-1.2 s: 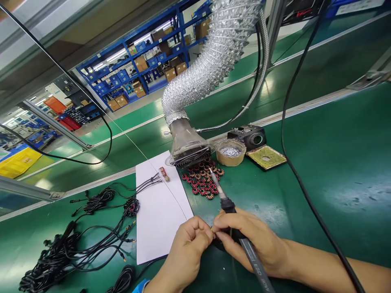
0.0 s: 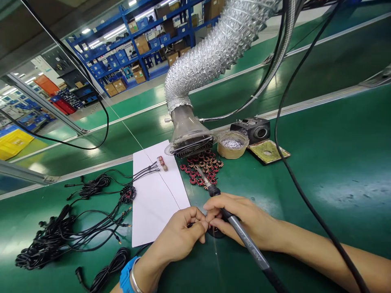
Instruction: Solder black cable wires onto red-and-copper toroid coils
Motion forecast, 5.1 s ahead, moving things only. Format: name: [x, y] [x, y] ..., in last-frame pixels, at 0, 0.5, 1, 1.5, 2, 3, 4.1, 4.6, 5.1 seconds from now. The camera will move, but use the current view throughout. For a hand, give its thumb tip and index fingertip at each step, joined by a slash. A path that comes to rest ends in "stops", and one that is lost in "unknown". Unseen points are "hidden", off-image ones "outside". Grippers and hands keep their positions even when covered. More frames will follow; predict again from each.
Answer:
soldering iron: [237, 226] [276, 235] [218, 225] [241, 221] [239, 221] [303, 229] [288, 212] [290, 222] [296, 254]
bundled black cable: [115, 265] [116, 263] [117, 264] [117, 264] [117, 264] [118, 262] [120, 259] stops
left hand: [207, 222]/[206, 230] [203, 222]/[204, 228] [201, 215]/[197, 221] [204, 221]/[203, 227] [203, 219]/[202, 225] [205, 220]/[204, 224] stops
right hand: [215, 219]/[207, 214] [242, 217]/[225, 195] [212, 220]/[200, 213] [222, 214]/[216, 215] [226, 216]/[213, 214] [253, 220]/[235, 208] [247, 213]/[239, 214] [250, 222]/[239, 221] [256, 244]/[236, 234]

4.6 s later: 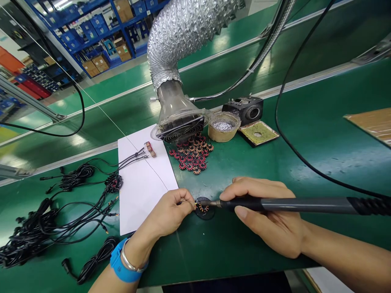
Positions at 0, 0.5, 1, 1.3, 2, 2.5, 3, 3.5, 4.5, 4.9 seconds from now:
soldering iron: [278, 204] [283, 237] [283, 233] [284, 233] [285, 233] [287, 236] [278, 226] [229, 220] [225, 227] [225, 215]
thin solder wire: [147, 162] [147, 161] [147, 162] [147, 162] [148, 162] [147, 163] [147, 163] [147, 163] [141, 169] [141, 169]
left hand: [193, 206]/[192, 210] [194, 206]/[194, 210] [193, 205]/[192, 210] [194, 206]/[193, 210] [194, 205]/[193, 211] [193, 205]/[193, 211] [193, 207]/[194, 212] [196, 208]/[194, 214] [199, 210]/[195, 217] [194, 209]/[194, 214]
right hand: [237, 207]/[226, 206] [242, 228]/[223, 221] [248, 226]/[227, 220] [245, 225]/[226, 220] [246, 225]/[227, 222] [250, 228]/[230, 222] [242, 214]/[224, 199] [208, 207]/[200, 211] [210, 211]/[197, 213] [211, 206]/[200, 205]

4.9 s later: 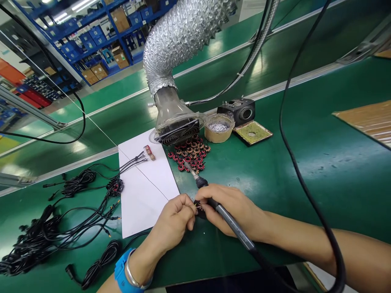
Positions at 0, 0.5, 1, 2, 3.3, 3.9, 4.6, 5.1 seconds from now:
soldering iron: [223, 212] [258, 217] [297, 220] [302, 243] [226, 198] [226, 211] [226, 214] [226, 232]
left hand: [194, 209]/[194, 213] [196, 208]/[197, 214] [196, 211]/[197, 219] [197, 211]/[198, 219] [197, 201]/[194, 211] [198, 207]/[200, 219] [196, 201]/[195, 213] [206, 210]/[202, 216]
right hand: [209, 205]/[199, 205] [224, 196]/[208, 190] [255, 221]/[242, 215] [257, 236]/[237, 228] [212, 196]/[197, 194] [209, 207]/[197, 207] [208, 207]/[195, 201] [210, 215]/[196, 214]

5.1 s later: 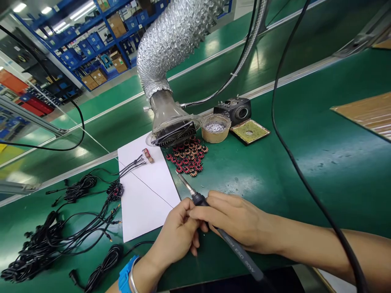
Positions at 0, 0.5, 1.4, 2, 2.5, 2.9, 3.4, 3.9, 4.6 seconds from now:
soldering iron: [224, 234] [287, 212] [287, 214] [291, 222] [295, 218] [258, 151] [204, 189] [221, 198] [238, 193]
red-and-copper toroid coil: [200, 208] [202, 207] [203, 206] [203, 206] [202, 206] [201, 207] [199, 207] [210, 205] hidden
bundled black cable: [109, 261] [109, 264] [112, 260] [113, 260] [111, 261] [115, 253] hidden hidden [112, 257]
thin solder wire: [141, 180] [141, 180] [142, 181] [143, 181] [141, 179] [140, 175] hidden hidden [143, 166]
left hand: [204, 212]/[201, 218] [199, 203]/[198, 211] [200, 201]/[198, 211] [201, 202]/[198, 211] [200, 200]/[198, 212] [205, 210]/[198, 215] unknown
right hand: [207, 218]/[194, 217] [244, 205]/[228, 191] [247, 212]/[236, 208] [254, 219]/[239, 211] [253, 216]/[241, 208] [243, 142]/[229, 132] [212, 211]/[202, 207] [217, 210]/[206, 197] [210, 201]/[207, 191]

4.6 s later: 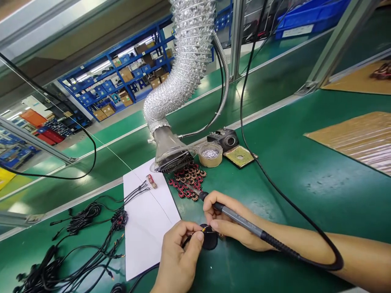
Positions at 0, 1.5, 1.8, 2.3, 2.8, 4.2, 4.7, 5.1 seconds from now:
soldering iron: [235, 216] [237, 233] [237, 225] [236, 224] [240, 226] [237, 229] [239, 229] [241, 227]
red-and-copper toroid coil: hidden [232, 251] [229, 230] [226, 227] [226, 226] [225, 232] [224, 229] [225, 227]
thin solder wire: [150, 191] [161, 191] [159, 195] [158, 195] [158, 195] [156, 197] [156, 193] [157, 191]
left hand: [202, 231]/[204, 236] [209, 247]/[216, 255] [205, 240]/[210, 248] [205, 240]/[211, 248] [206, 240]/[211, 249] [203, 237]/[208, 242] [206, 241]/[211, 241] [204, 240]/[211, 238]
right hand: [211, 225]/[208, 215] [220, 245]/[201, 228] [225, 242]/[205, 223] [220, 241]/[203, 219] [224, 241]/[205, 221] [221, 245]/[203, 222] [216, 239]/[201, 217] [216, 234]/[206, 219]

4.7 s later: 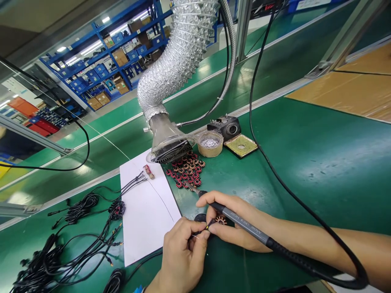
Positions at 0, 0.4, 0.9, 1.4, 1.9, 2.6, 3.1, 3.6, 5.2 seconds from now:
soldering iron: [237, 220] [239, 218] [240, 218] [237, 219] [239, 224] [225, 209] [207, 214] [185, 220] [259, 190]
bundled black cable: [116, 281] [114, 283] [118, 281] [116, 281] [114, 283] outside outside outside hidden
thin solder wire: [152, 185] [153, 183] [155, 183] [152, 184] [149, 182] [103, 161] stops
left hand: [203, 231]/[208, 231] [201, 230]/[208, 228] [198, 229]/[205, 226] [196, 231]/[203, 228] [197, 231]/[205, 231] [208, 240]/[209, 237] outside/[127, 283] outside unknown
right hand: [213, 229]/[198, 208] [214, 225]/[203, 210] [218, 230]/[205, 214] [226, 233]/[202, 210] [218, 225]/[207, 218] [223, 229]/[211, 232] unknown

